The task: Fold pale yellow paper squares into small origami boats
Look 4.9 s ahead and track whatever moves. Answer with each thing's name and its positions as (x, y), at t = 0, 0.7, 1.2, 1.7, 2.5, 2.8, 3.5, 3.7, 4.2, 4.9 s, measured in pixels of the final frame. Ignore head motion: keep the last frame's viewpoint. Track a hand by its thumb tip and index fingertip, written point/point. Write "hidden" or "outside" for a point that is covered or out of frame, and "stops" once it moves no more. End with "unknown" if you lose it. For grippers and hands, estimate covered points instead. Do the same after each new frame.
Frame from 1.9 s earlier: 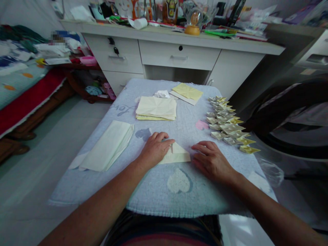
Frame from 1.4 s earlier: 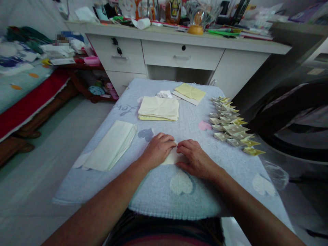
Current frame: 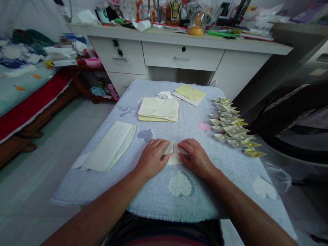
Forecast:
left hand: (169, 154)/(171, 144) (169, 155)/(175, 151) (168, 157)/(175, 153) (168, 156)/(177, 136) (170, 157)/(176, 132) (170, 157)/(177, 132) (169, 157)/(178, 134) (170, 157)/(179, 144) (170, 157)/(179, 148) (170, 157)/(179, 148)
right hand: (181, 154)/(176, 147) (181, 148)/(176, 148) (178, 150)/(175, 147) (179, 151)/(175, 146) (179, 151)/(175, 146) (181, 152)/(176, 147) (179, 154)/(178, 151) (179, 155)/(176, 149) (187, 156)/(178, 151) (194, 167)/(189, 159)

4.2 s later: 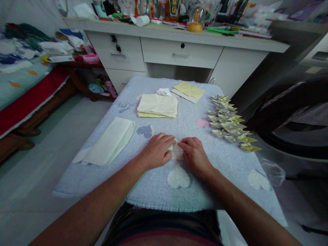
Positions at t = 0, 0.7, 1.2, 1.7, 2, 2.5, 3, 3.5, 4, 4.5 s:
left hand: (169, 153)/(178, 143) (169, 153)/(177, 144) (170, 153)/(177, 144) (167, 151)/(172, 139) (167, 148)/(168, 150) (169, 148)/(172, 146) stops
right hand: (185, 151)/(177, 147) (192, 161)/(187, 155) (181, 145)/(179, 148) (177, 146)/(173, 143) (177, 146)/(172, 142) (177, 146)/(172, 142) (177, 146)/(172, 142) (177, 146)/(170, 141) (177, 146)/(170, 141) (177, 147)/(172, 138)

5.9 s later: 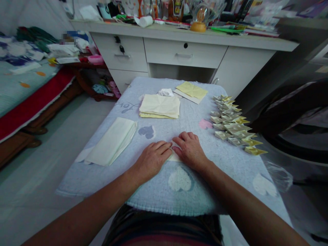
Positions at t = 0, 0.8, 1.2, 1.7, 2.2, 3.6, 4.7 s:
left hand: (168, 156)/(171, 153) (160, 157)/(167, 154) (153, 163)/(160, 162) (158, 164)/(161, 156) (169, 161)/(174, 153) (169, 161)/(173, 153) (170, 156)/(172, 154)
right hand: (173, 147)/(173, 142) (173, 148)/(173, 142) (173, 148)/(172, 142) (176, 146)/(172, 142) (178, 147)/(174, 140) (179, 164)/(178, 153) (181, 161)/(178, 152)

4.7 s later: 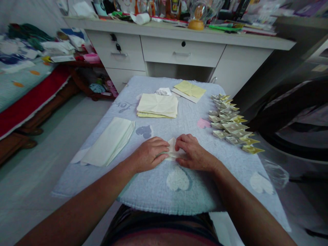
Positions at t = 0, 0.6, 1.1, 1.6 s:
left hand: (168, 156)/(170, 154) (169, 153)/(172, 154) (168, 149)/(164, 151) (168, 148)/(162, 151)
right hand: (179, 161)/(176, 152) (181, 155)/(178, 154) (179, 151)/(179, 153) (182, 151)/(184, 153)

